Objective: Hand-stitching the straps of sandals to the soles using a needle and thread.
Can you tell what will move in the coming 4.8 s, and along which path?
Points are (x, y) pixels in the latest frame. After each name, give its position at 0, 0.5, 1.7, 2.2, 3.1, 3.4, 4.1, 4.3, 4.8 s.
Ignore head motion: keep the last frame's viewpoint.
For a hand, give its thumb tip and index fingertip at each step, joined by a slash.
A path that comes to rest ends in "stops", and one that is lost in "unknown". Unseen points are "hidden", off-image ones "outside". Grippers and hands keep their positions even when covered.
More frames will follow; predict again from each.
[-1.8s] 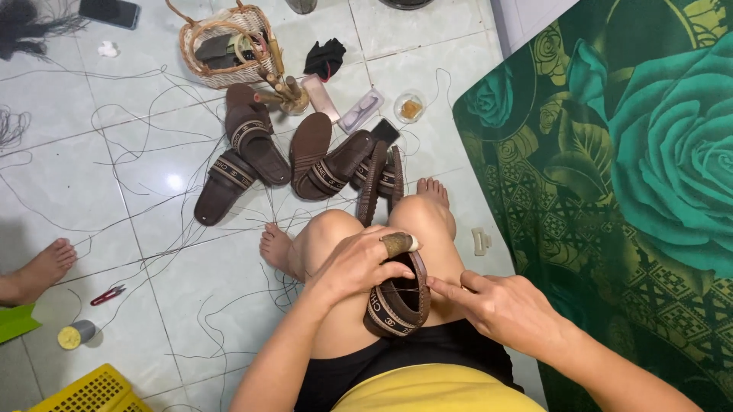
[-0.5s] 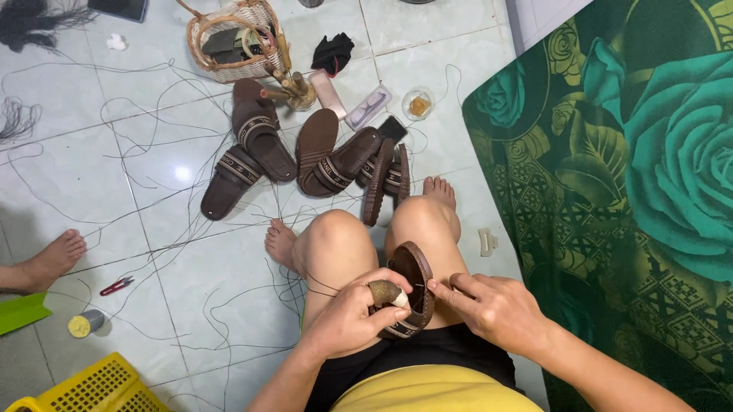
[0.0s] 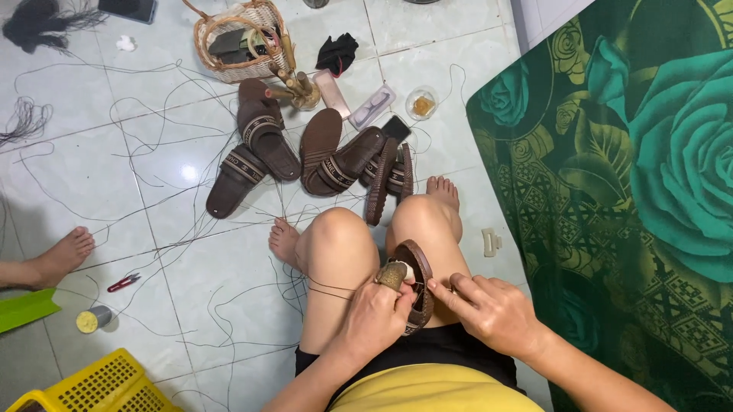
brown slide sandal: (412, 286) (412, 290) (410, 289) (407, 296) (397, 290) (396, 294) (394, 303) (378, 311) (374, 320)
wooden-handled stitching awl: (449, 286) (495, 295) (443, 310) (444, 298) (446, 277) (430, 262) (460, 290) (439, 299) (418, 300)
long dark stitching thread: (334, 290) (445, 292) (340, 288) (468, 277) (333, 263) (378, 232) (264, 357) (255, 366) (282, 344)
left hand: (410, 294)/(409, 286) (409, 283)/(406, 273) (408, 294)/(405, 306) (400, 291)/(401, 278) (395, 182)/(398, 189) (369, 189)/(375, 193) (188, 409)/outside outside outside
right hand: (465, 289)/(430, 281) (506, 313)/(473, 288) (440, 317)/(440, 309) (706, 172)/(681, 145) (427, 289)/(431, 291) (408, 275)/(415, 251) (439, 298)/(437, 256) (420, 306)/(416, 267) (399, 314)/(391, 278)

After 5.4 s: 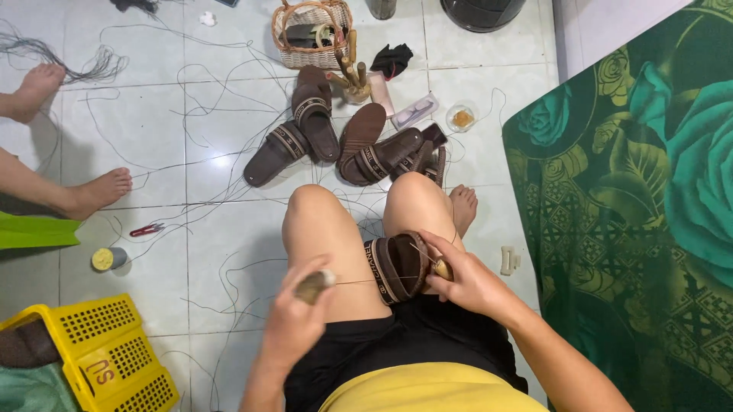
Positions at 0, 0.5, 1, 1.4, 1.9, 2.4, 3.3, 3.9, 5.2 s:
brown slide sandal: (399, 268) (401, 265) (401, 265) (406, 267) (402, 265) (406, 265) (402, 256) (407, 257) (403, 253)
wooden-handled stitching awl: (440, 268) (471, 283) (452, 281) (454, 281) (446, 278) (444, 280) (446, 274) (491, 291) (504, 292)
long dark stitching thread: (355, 282) (353, 270) (379, 274) (315, 258) (315, 258) (315, 258) (322, 272) (444, 278) (444, 270)
left hand: (328, 287)/(324, 268) (333, 245)/(329, 239) (364, 245)/(358, 228) (418, 257)/(413, 233) (421, 251)/(418, 231) (411, 262)/(398, 252) (400, 266)/(399, 265) (405, 261)/(405, 257) (402, 267)/(398, 283)
right hand: (431, 279)/(418, 233) (467, 296)/(452, 267) (455, 291)/(434, 267) (460, 293)/(433, 269) (458, 283)/(425, 266) (448, 283)/(423, 269) (452, 274)/(424, 262) (497, 304)/(476, 281) (502, 281)/(488, 272)

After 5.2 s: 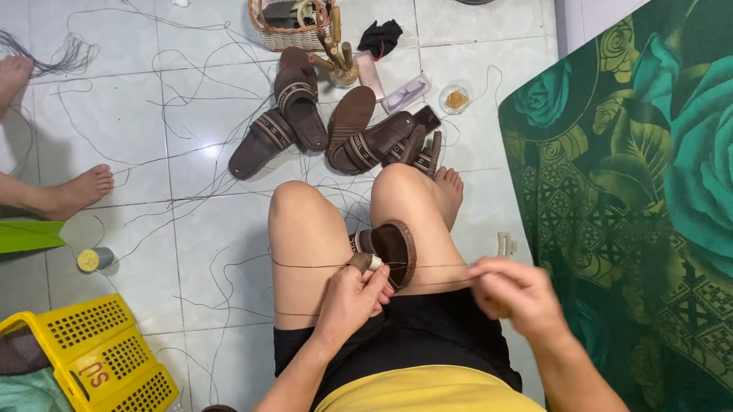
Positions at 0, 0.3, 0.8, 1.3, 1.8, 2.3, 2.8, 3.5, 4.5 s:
wooden-handled stitching awl: (495, 292) (725, 277) (437, 267) (435, 261) (474, 285) (437, 269) (437, 265) stops
long dark stitching thread: (433, 268) (472, 261) (299, 263) (304, 237) (329, 255) (337, 257) (294, 254) (294, 254) (304, 259)
left hand: (388, 268)/(385, 284) (383, 274)/(383, 268) (378, 238)/(381, 243) (379, 155)/(385, 162) (266, 256)/(271, 239) (306, 236)/(291, 222) (403, 245)/(391, 226) (407, 239)/(394, 225) (392, 270)/(393, 264)
right hand: (493, 280)/(479, 271) (669, 260)/(672, 239) (422, 271)/(421, 267) (415, 269)/(416, 269) (470, 293)/(450, 267) (443, 283)/(418, 259) (444, 280)/(418, 257) (438, 268)/(412, 254) (437, 267)/(413, 256)

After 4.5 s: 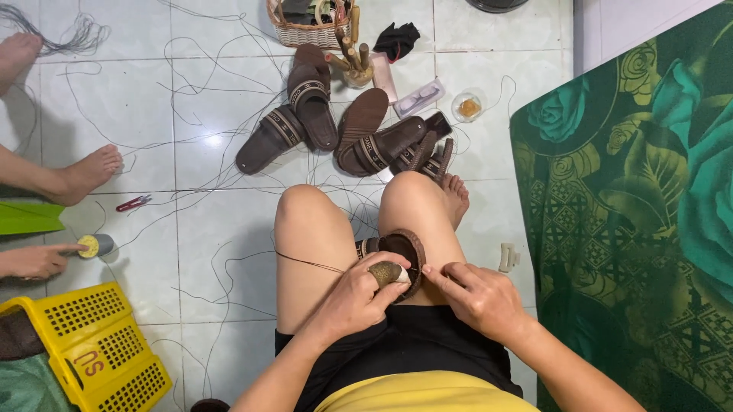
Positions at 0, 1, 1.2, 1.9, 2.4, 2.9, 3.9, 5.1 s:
brown slide sandal: (399, 259) (402, 261) (407, 263) (395, 261) (395, 261) (400, 260) (396, 268) (398, 275)
wooden-handled stitching awl: (446, 276) (489, 289) (495, 296) (453, 315) (501, 298) (532, 272) (460, 282) (447, 279)
long dark stitching thread: (315, 264) (442, 279) (446, 284) (333, 273) (441, 274) (454, 268) (312, 225) (299, 271)
left hand: (405, 282)/(405, 276) (409, 273)/(408, 267) (407, 268)/(406, 263) (421, 297)/(414, 324) (398, 282)/(396, 316) (385, 287)/(387, 289) (406, 215)/(411, 214) (410, 256)/(408, 235)
right hand: (448, 280)/(425, 268) (495, 302)/(468, 276) (499, 311)/(477, 284) (440, 316)/(441, 309) (502, 289)/(488, 276) (517, 275)/(525, 233) (437, 289)/(434, 288) (459, 288)/(429, 269)

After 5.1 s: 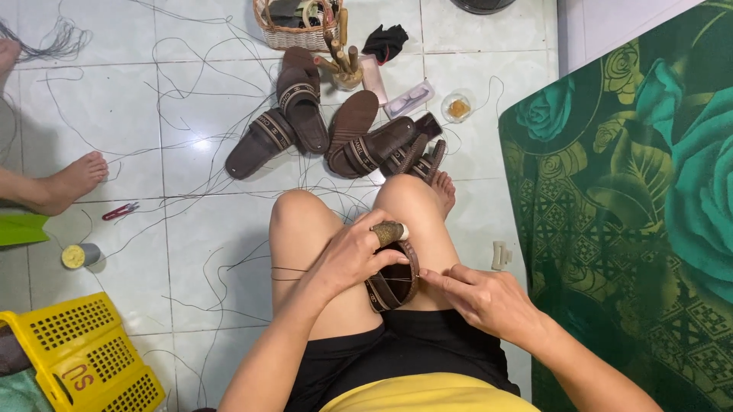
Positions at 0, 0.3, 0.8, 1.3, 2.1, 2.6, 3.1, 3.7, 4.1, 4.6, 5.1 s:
brown slide sandal: (393, 278) (394, 277) (393, 280) (405, 289) (400, 274) (402, 275) (394, 273) stops
wooden-handled stitching awl: (442, 280) (445, 277) (438, 281) (447, 300) (447, 293) (491, 308) (466, 319) (437, 307) (438, 296) (438, 281) (448, 288)
long dark stitching thread: (291, 272) (291, 272) (291, 272) (291, 272) (314, 292) (446, 298) (328, 297) (323, 295) (460, 278) (321, 288) (313, 259)
left hand: (405, 259)/(402, 238) (412, 256)/(402, 237) (416, 255)/(408, 245) (412, 284)/(409, 267) (402, 290)/(405, 284) (404, 282)/(405, 275) (418, 312)/(396, 323) (408, 295)/(410, 331) (398, 292)/(399, 281) (409, 299)/(408, 298) (421, 176)/(424, 184)
right hand: (454, 290)/(424, 271) (466, 293)/(428, 270) (446, 290)/(421, 275) (445, 303)/(429, 292) (446, 296)/(428, 285) (497, 320)/(469, 293) (439, 318)/(441, 316) (437, 315)/(439, 307) unknown

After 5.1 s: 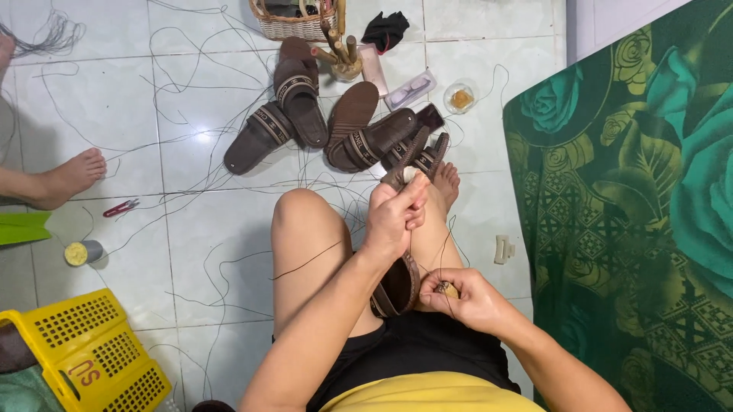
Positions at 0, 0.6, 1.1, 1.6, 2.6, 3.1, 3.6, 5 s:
brown slide sandal: (397, 284) (397, 284) (397, 284) (396, 283) (406, 296) (396, 282) (401, 285) (395, 281)
wooden-handled stitching awl: (448, 290) (491, 311) (445, 288) (450, 286) (449, 305) (447, 300) (448, 305) (441, 340)
long dark stitching thread: (312, 259) (340, 273) (340, 279) (299, 278) (299, 278) (312, 287) (314, 286) (326, 293)
left hand: (420, 176)/(423, 184) (280, 269)/(291, 260) (303, 256)/(292, 244) (420, 266)/(414, 249) (408, 296)/(398, 283) (407, 316)/(417, 314) (409, 310)/(405, 291) (424, 318)/(415, 341)
right hand: (422, 296)/(420, 295) (489, 319)/(464, 293) (453, 301)/(428, 279) (478, 306)/(433, 277) (456, 312)/(431, 298) (450, 306)/(429, 293) (452, 313)/(429, 298) (434, 335)/(444, 332)

